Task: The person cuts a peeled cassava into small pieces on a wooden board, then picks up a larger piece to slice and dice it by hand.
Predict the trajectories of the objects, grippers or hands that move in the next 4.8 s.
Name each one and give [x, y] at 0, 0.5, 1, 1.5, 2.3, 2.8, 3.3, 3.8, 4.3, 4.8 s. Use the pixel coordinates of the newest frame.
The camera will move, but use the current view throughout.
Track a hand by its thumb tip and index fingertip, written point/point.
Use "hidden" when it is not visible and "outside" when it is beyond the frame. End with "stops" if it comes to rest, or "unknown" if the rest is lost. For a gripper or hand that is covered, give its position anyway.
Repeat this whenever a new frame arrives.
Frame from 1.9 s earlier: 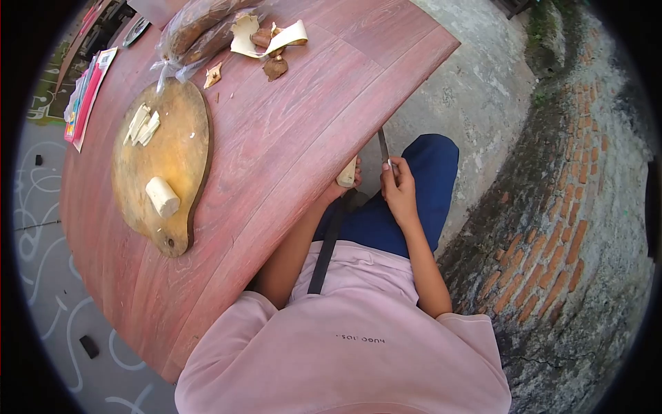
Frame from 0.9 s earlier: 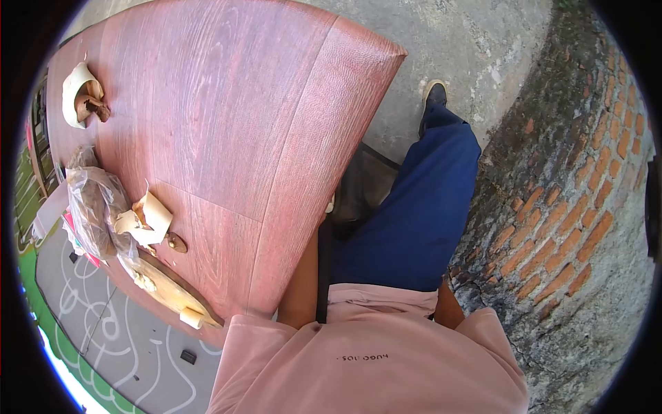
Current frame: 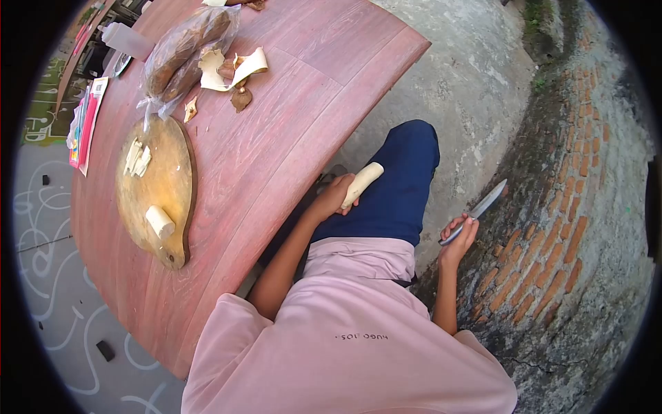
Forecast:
long peeled cassava: [361, 183] [392, 168] [373, 168] [364, 151] [316, 79] [310, 74] [325, 71] [343, 80] [336, 77] [340, 105]
kitchen knife: [476, 211] [435, 192] [414, 173] [416, 136] [308, 136] [323, 150] [323, 137] [355, 109] [388, 56] [410, 21]
left hand: [352, 172]/[360, 185] [378, 157]/[406, 169] [352, 165]/[390, 171] [335, 149]/[386, 150] [285, 85]/[339, 71] [282, 78]/[337, 67] [294, 75]/[345, 65] [300, 71]/[362, 78] [290, 61]/[366, 82] [286, 94]/[375, 113]
right hand: [469, 218]/[461, 218] [431, 216]/[429, 216] [421, 197]/[428, 181] [418, 174]/[423, 153] [345, 166]/[338, 136] [359, 171]/[354, 140] [354, 170]/[349, 139] [391, 138]/[389, 113] [421, 84]/[431, 66] [422, 63]/[415, 44]

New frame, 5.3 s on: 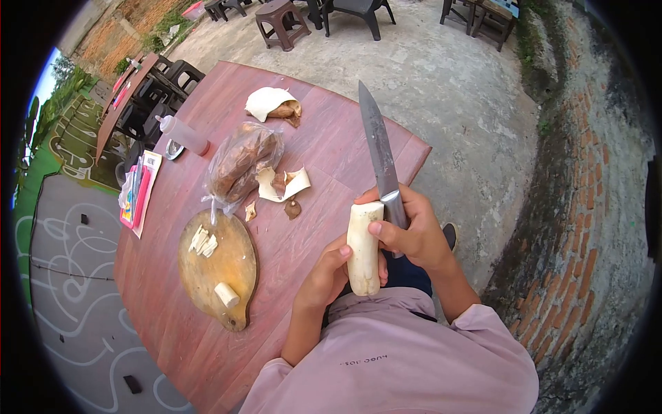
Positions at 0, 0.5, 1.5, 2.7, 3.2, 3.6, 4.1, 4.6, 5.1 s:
long peeled cassava: [363, 248] [328, 228] [327, 221] [328, 215] [334, 221] [333, 222] [351, 230] [356, 233] [369, 233]
kitchen knife: [385, 171] [371, 242] [384, 247] [394, 251] [391, 252] [429, 197] [420, 188] [429, 187] [381, 229]
left hand: [341, 235]/[381, 234] [306, 217]/[342, 206] [302, 210]/[341, 200] [306, 212]/[330, 197] [300, 208]/[343, 202] [300, 205]/[344, 206] [321, 210]/[362, 216] [331, 213]/[366, 216] [346, 215]/[376, 218]
right hand: [372, 221]/[363, 198] [389, 259]/[377, 226] [405, 263]/[384, 233] [410, 272]/[394, 238] [410, 261]/[387, 233] [429, 229]/[437, 196] [419, 218]/[418, 199] [431, 210]/[423, 206] [393, 235]/[401, 233]

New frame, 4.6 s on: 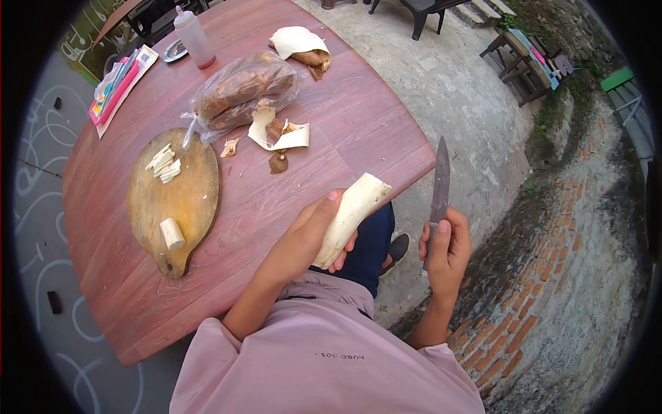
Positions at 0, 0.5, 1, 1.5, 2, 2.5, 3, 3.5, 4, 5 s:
long peeled cassava: [350, 218] [361, 223] [355, 218] [352, 213] [335, 201] [333, 204] [333, 205] [329, 205] [323, 200] [325, 198]
kitchen knife: [439, 203] [375, 225] [407, 196] [381, 185] [354, 208] [353, 210] [366, 187] [349, 208] [315, 258] [329, 208]
left hand: [334, 188]/[362, 204] [347, 195]/[370, 210] [341, 189]/[365, 208] [334, 183]/[359, 208] [321, 178]/[354, 191] [320, 183]/[346, 185] [319, 184]/[340, 195] [314, 183]/[334, 193] [307, 181]/[329, 191] [307, 173]/[337, 178]
right hand: [431, 226]/[423, 218] [386, 235]/[393, 236] [405, 211]/[413, 200] [384, 214]/[387, 200] [370, 222]/[371, 209] [362, 229]/[361, 216] [366, 215]/[366, 202] [357, 227]/[356, 218] [339, 256]/[334, 248] [345, 239]/[341, 226]

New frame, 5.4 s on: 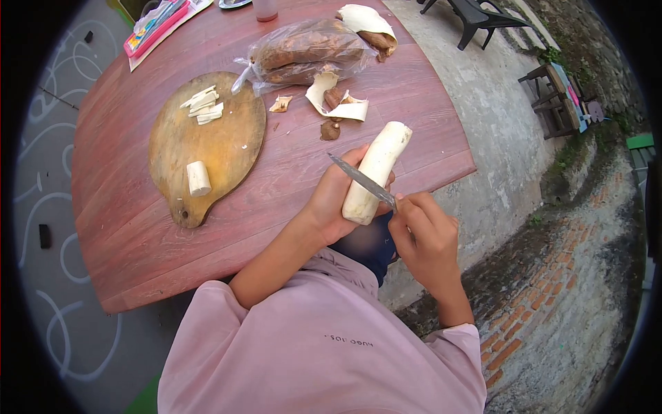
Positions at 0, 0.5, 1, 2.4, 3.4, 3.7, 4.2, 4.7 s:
long peeled cassava: [374, 173] [369, 168] [161, 201] [142, 205] [144, 205] [145, 204] stops
kitchen knife: [375, 189] [361, 214] [369, 204] [402, 211] [444, 233] [435, 276] [411, 211] [427, 232]
left hand: [365, 146]/[391, 157] [357, 145]/[387, 159] [140, 175]/[177, 180] [125, 195]/[143, 182] [126, 196]/[142, 182] [127, 195]/[143, 180] stops
right hand: [387, 224]/[391, 209] [375, 230]/[377, 224] [376, 208]/[375, 211] [407, 225]/[398, 226] [436, 247]/[434, 245] [449, 270]/[442, 268] [407, 227]/[390, 236] [409, 257]/[409, 259]

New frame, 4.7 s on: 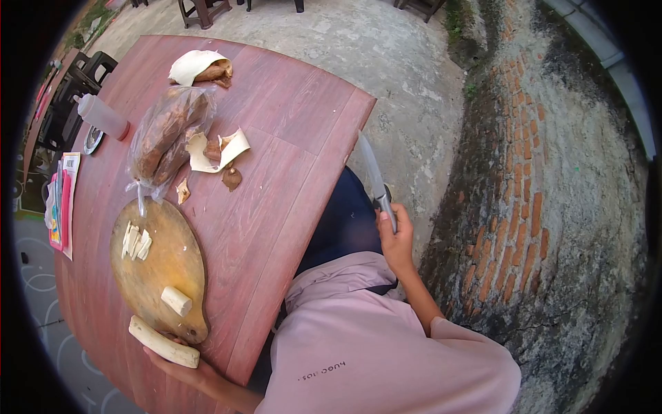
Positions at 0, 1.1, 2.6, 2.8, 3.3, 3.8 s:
long peeled cassava: [162, 345] [164, 343] [167, 344] [166, 350] [132, 323] [128, 308]
kitchen knife: [378, 183] [359, 218] [367, 191] [410, 223] [407, 158] [402, 139]
left hand: [146, 350]/[147, 329] [147, 347]/[150, 329] [147, 346]/[153, 327] [145, 351]/[153, 334] [118, 320]/[117, 317] [141, 283]/[126, 273]
right hand: [381, 215]/[383, 216] [372, 231]/[375, 242] [370, 201]/[367, 214] [413, 231]/[408, 242] [399, 175]/[410, 171] [400, 163]/[411, 155]

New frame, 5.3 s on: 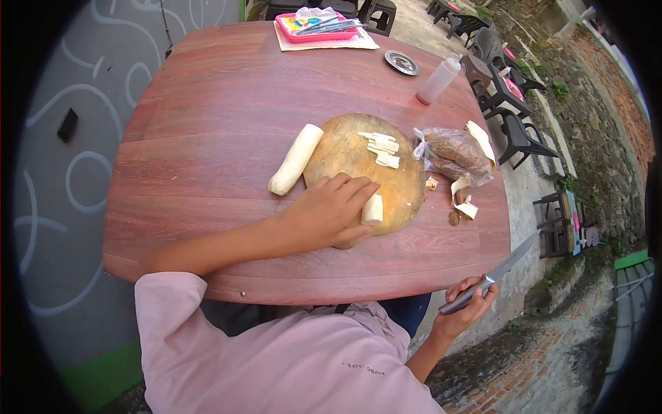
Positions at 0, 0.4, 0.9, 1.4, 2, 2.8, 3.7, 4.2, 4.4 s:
long peeled cassava: [296, 159] [296, 159] [296, 159] [296, 159] [296, 159] [296, 159] [244, 58] [404, 105] [404, 109]
kitchen knife: [491, 276] [420, 245] [412, 237] [408, 204] [405, 197] [454, 189] [430, 188] [422, 203] [411, 208]
short peeled cassava chunk: [372, 210] [368, 205] [353, 194] [361, 193] stops
left hand: [362, 230]/[374, 188] [356, 220]/[365, 191] [345, 205]/[353, 188] [352, 209]/[352, 191] [348, 208]/[355, 190] [144, 58]/[143, 66] [244, 74]/[243, 67] [400, 115]/[401, 99] [399, 121]/[398, 105]
right hand: [481, 287]/[487, 275] [407, 268]/[427, 249] [397, 263]/[419, 245] [390, 233]/[408, 215] [390, 225]/[405, 209] [429, 217]/[448, 203] [413, 219]/[424, 204] [409, 231]/[423, 212] [403, 241]/[415, 218]

